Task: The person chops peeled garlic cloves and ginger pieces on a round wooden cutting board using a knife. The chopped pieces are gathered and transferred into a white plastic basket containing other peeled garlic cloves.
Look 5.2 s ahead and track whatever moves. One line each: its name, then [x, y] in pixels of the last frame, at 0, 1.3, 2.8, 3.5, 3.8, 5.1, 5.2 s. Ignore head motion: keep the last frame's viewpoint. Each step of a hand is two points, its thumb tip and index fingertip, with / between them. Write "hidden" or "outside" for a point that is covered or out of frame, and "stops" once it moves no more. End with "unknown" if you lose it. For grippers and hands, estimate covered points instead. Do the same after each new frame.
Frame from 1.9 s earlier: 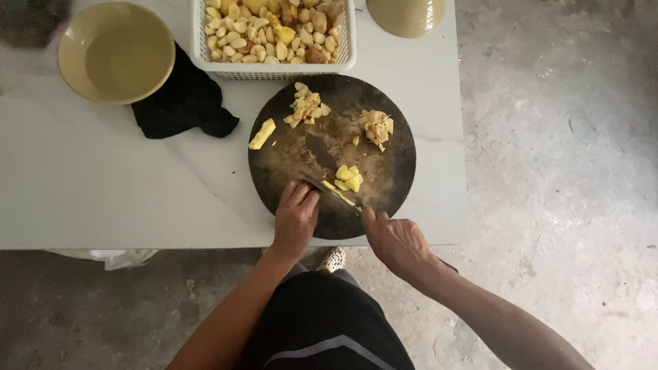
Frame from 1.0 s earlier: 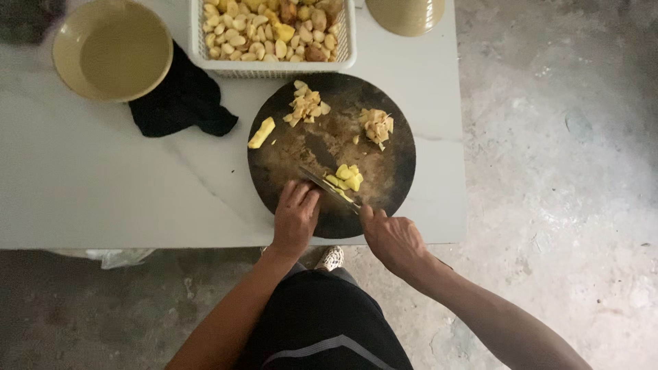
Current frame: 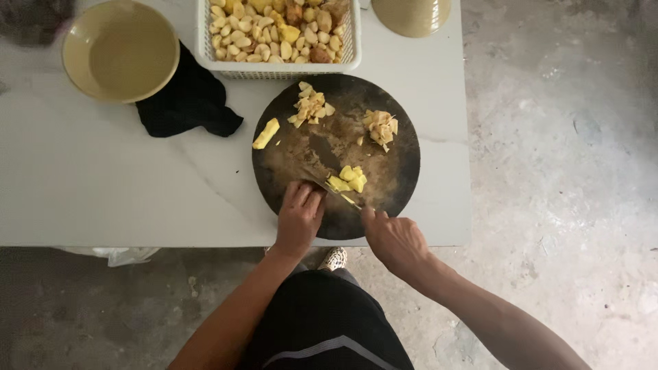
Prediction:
cleaver with dark handle: [339, 194] [337, 198] [378, 227] [360, 212] [363, 217] [352, 205] [352, 209]
long peeled ginger piece: [266, 134] [266, 134] [277, 142] [342, 205] hidden hidden hidden
left hand: [321, 199]/[320, 193] [322, 203]/[318, 196] [282, 148]/[270, 123] [335, 215]/[341, 203] [334, 212]/[341, 200] [330, 208]/[336, 197] [329, 208]/[336, 198]
right hand: [382, 232]/[373, 206] [368, 229]/[370, 223] [401, 244]/[417, 248] [395, 257]/[395, 242] [398, 263]/[402, 254] [387, 243]/[389, 241] [392, 251]/[393, 249]

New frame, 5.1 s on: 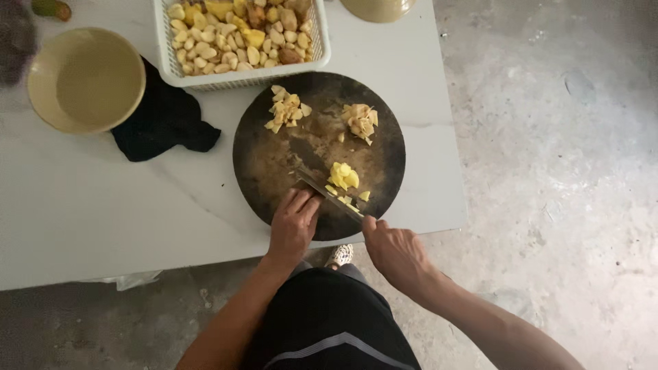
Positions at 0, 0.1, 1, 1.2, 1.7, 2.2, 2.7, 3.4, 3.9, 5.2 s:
cleaver with dark handle: [337, 200] [338, 205] [336, 200] [331, 196] [324, 194] [330, 198] [339, 206] stops
right hand: [378, 234]/[379, 232] [383, 241]/[384, 239] [375, 232]/[377, 230] [373, 231]/[374, 227] [367, 226]/[368, 217] [376, 236]/[375, 223] [382, 240]/[386, 235] [381, 240]/[382, 236] stops

